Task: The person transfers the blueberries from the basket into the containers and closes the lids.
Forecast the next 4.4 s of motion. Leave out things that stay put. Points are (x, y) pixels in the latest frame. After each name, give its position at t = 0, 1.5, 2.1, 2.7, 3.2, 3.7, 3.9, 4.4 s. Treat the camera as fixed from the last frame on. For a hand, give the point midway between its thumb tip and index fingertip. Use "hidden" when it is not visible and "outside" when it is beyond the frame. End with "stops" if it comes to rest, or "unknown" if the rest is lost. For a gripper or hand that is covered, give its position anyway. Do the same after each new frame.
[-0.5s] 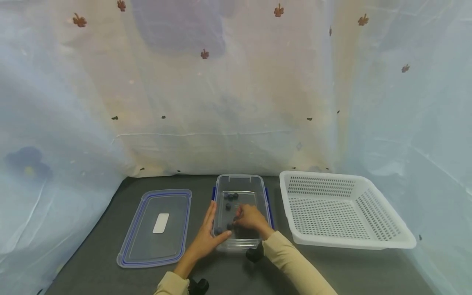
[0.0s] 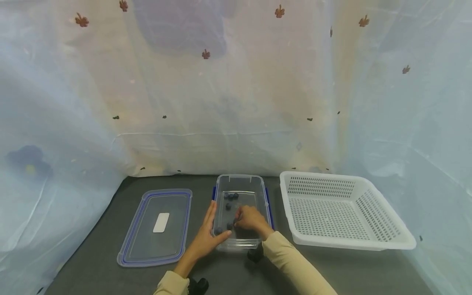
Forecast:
clear plastic lid with blue rim: (158, 227) (158, 227) (158, 227) (158, 227) (159, 225) (154, 229) (152, 227) (160, 210)
left hand: (219, 217) (216, 218) (160, 218) (118, 235) (121, 239) (118, 242) (114, 241) (120, 222)
right hand: (234, 223) (237, 205) (261, 213) (193, 242) (172, 239) (176, 243) (175, 241) (187, 223)

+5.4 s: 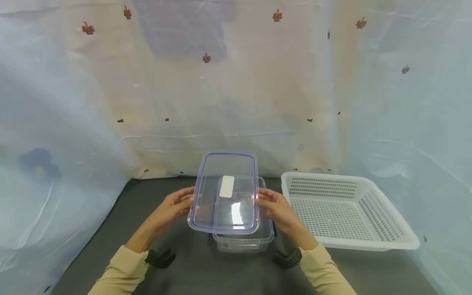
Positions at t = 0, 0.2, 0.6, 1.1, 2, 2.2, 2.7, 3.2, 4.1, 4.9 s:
clear plastic lid with blue rim: (226, 193) (231, 184) (235, 175) (238, 205) (245, 206) (244, 206) (243, 207) (242, 206) (239, 209) (239, 209)
left hand: (192, 194) (198, 189) (200, 190) (209, 191) (223, 191) (222, 192) (219, 193) (215, 206) (216, 233) (214, 234)
right hand: (252, 197) (257, 193) (263, 189) (260, 191) (260, 190) (260, 192) (256, 192) (255, 203) (254, 232) (253, 234)

